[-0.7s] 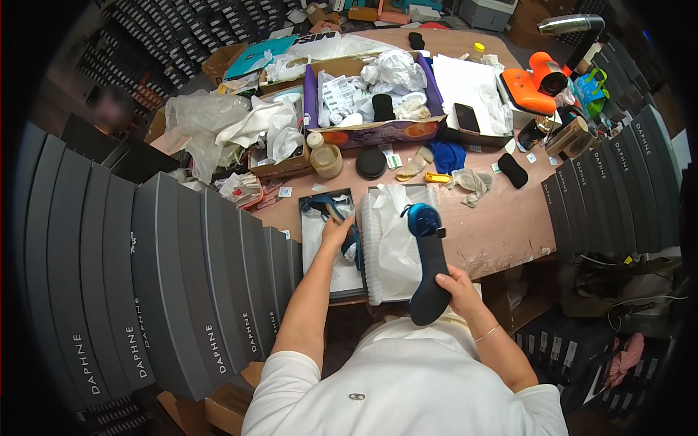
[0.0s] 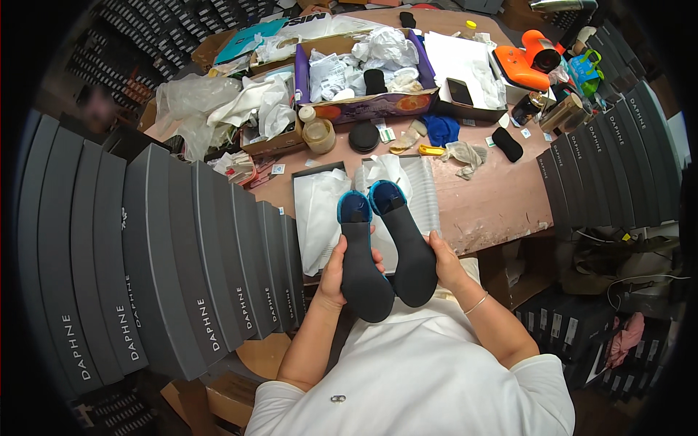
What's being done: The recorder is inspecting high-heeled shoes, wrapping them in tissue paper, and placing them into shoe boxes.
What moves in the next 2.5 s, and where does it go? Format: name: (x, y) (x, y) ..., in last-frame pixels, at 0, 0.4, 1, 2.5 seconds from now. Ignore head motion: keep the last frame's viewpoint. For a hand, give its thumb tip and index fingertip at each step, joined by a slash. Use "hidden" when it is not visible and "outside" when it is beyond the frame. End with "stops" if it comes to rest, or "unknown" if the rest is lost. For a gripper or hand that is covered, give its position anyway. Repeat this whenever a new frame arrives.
teal high-heeled shoe: (406, 244) (412, 238) (469, 198) hidden
teal high-heeled shoe: (360, 257) (368, 249) (404, 218) (493, 208)
white tissue paper sheet: (385, 177) (385, 177) (385, 177) (434, 128)
left hand: (338, 236)/(371, 228) (348, 233)/(379, 227) (388, 254)/(392, 235) (428, 134)/(424, 144)
right hand: (433, 229)/(404, 243) (431, 241)/(411, 247) (459, 198)/(465, 178) (519, 258)/(479, 228)

